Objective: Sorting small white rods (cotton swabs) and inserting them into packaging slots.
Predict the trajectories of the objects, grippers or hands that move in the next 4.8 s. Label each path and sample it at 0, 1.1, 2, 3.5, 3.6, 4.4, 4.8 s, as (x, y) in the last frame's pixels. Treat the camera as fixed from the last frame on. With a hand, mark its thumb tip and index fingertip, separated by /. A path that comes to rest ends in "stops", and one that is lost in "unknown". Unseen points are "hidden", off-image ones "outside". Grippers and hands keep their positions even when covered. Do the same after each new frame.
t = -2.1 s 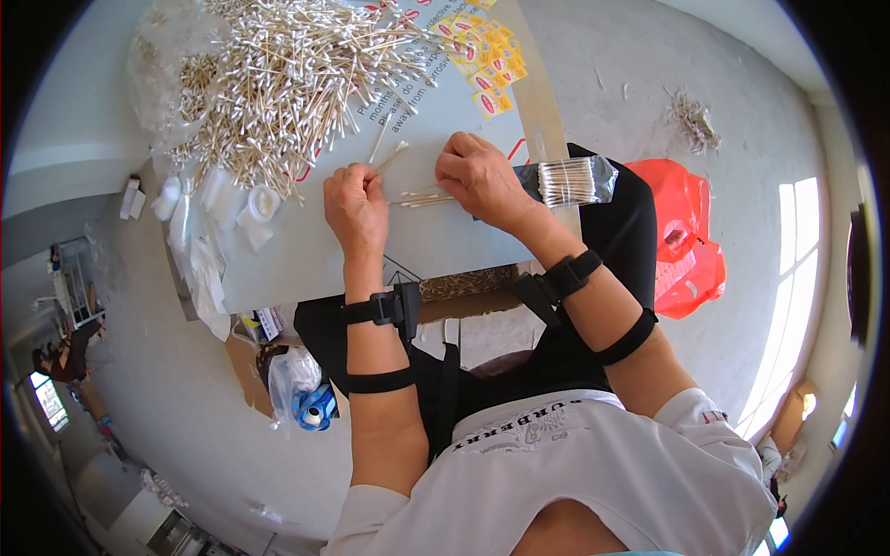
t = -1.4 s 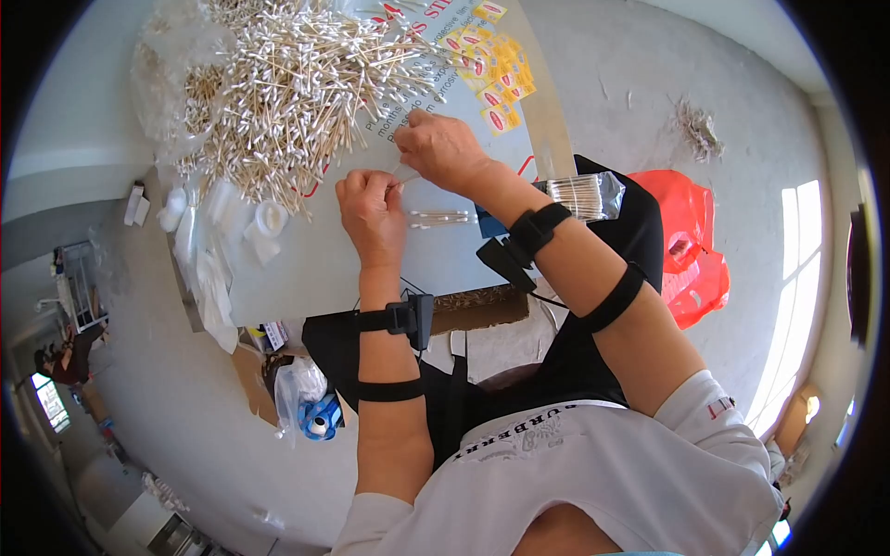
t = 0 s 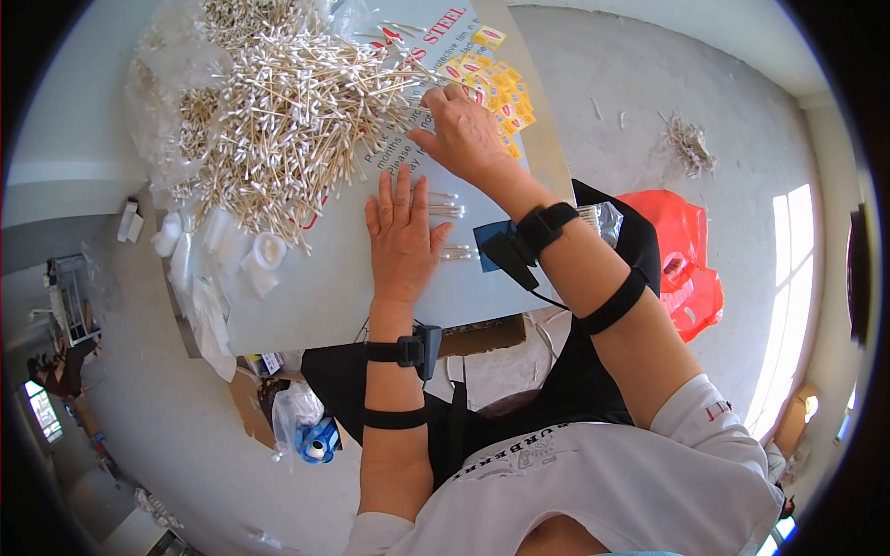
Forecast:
bunch of cotton swabs: (445, 229) (451, 227) (447, 234) (467, 249) (467, 248) (469, 254) (490, 257)
left hand: (441, 223)/(423, 179) (448, 235)/(429, 194) (423, 192)/(428, 190) (443, 218)/(439, 205) (443, 220)/(440, 208) (438, 222)/(441, 213) (496, 269)/(464, 216)
right hand: (426, 125)/(431, 113) (469, 208)/(467, 192) (469, 264)/(469, 262) (492, 220)/(491, 198) (491, 221)/(491, 197) (497, 220)/(491, 202) (512, 237)/(499, 214)

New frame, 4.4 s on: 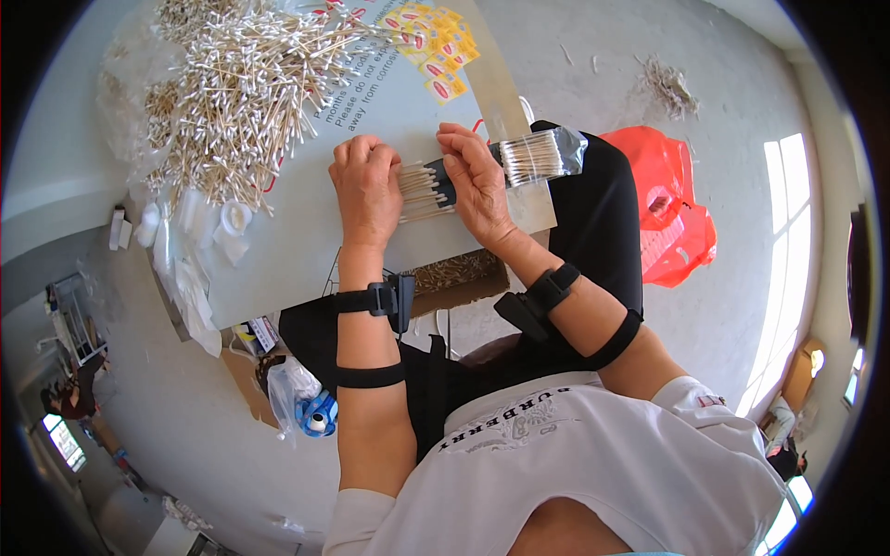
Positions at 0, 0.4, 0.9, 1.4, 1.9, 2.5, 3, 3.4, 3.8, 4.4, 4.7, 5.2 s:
bunch of cotton swabs: (419, 190) (440, 191) (446, 189) (445, 192) (429, 194) (439, 185) (433, 188) (426, 193) (437, 195) (479, 167) (493, 162) (504, 161)
left hand: (394, 168)/(394, 158) (460, 210)/(418, 157) (463, 207)/(424, 159) (460, 207)/(425, 161) (396, 187)/(371, 156) (459, 222)/(421, 170) (442, 205)/(398, 163) (388, 185)/(363, 153) (453, 218)/(418, 169) (492, 194)/(453, 147) (510, 188)/(473, 142) (517, 190)/(490, 143)
right hand: (449, 156)/(441, 140) (465, 170)/(450, 149) (461, 169)/(457, 168) (459, 165)/(450, 159) (455, 164)/(446, 138) (462, 209)/(444, 175) (458, 184)/(447, 149) (450, 168)/(440, 138) (460, 215)/(436, 171) unknown

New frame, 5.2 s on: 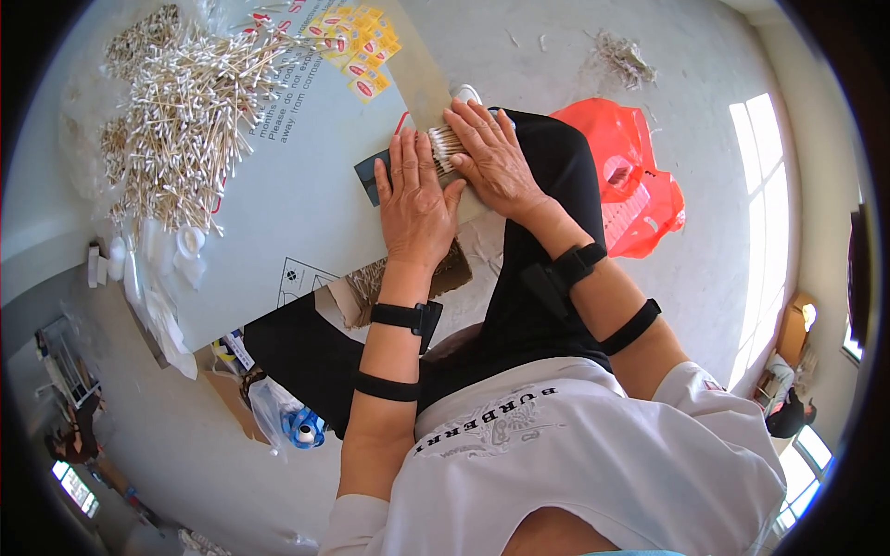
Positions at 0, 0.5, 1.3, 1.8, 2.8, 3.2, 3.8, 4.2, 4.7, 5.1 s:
bunch of cotton swabs: (439, 150) (424, 155) (461, 141) stops
small bunch of cotton swabs: hidden hidden hidden hidden (302, 189) (301, 195) (320, 205) (328, 187) (345, 180) (356, 169)
left hand: (455, 178)/(421, 134) (395, 146)/(375, 118) (345, 151)/(327, 132) (244, 184)/(224, 166) (281, 209)/(267, 189) (304, 205)/(298, 199) (330, 189)/(324, 174) (361, 193)/(332, 149) (346, 172)/(319, 140) (360, 105)/(343, 99)
right hand: (452, 157)/(452, 110) (477, 108)/(466, 115) (492, 104)/(496, 92) (244, 153)/(263, 133) (362, 176)/(363, 168) (359, 180)/(359, 173) (383, 202)/(377, 194) (387, 189)/(376, 162) (376, 169)/(373, 142) (483, 110)/(492, 95)

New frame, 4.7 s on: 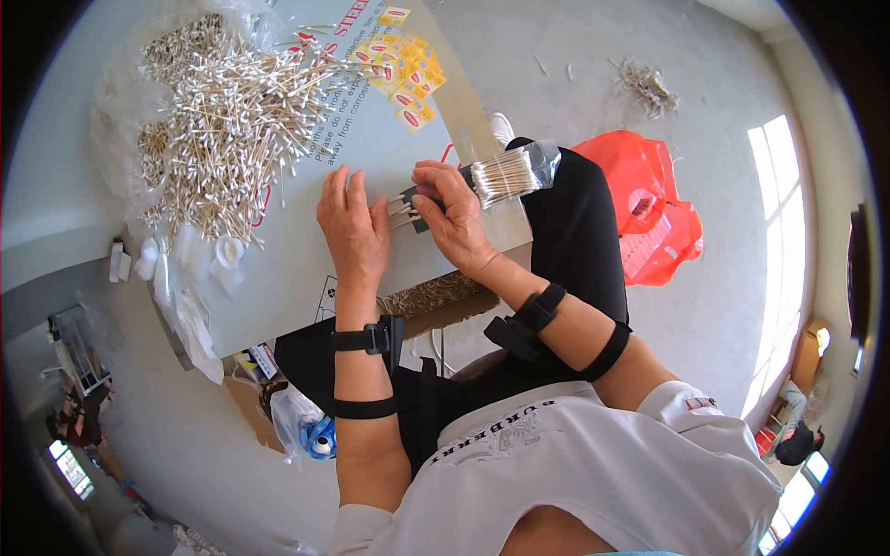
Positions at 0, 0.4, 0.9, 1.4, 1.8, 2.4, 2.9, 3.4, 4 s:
yellow paper label: (414, 117) (402, 124) (431, 144) (451, 157) (451, 157) (443, 177) (495, 70) (488, 241) (465, 182)
left hand: (388, 198)/(364, 166) (401, 133)/(386, 127) (402, 152)/(394, 143) (384, 202)/(373, 183) (392, 218)/(374, 201) (403, 217)/(384, 201) (399, 186)/(391, 171) (479, 233)/(473, 249) (455, 181)/(448, 194)
right hand: (419, 198)/(417, 173) (520, 147)/(528, 133) (529, 108)/(526, 108) (536, 138)/(536, 140) (461, 157)/(456, 154) (438, 169)/(437, 171) (509, 83)/(512, 79) (533, 225)/(534, 213) (494, 154)/(510, 134)

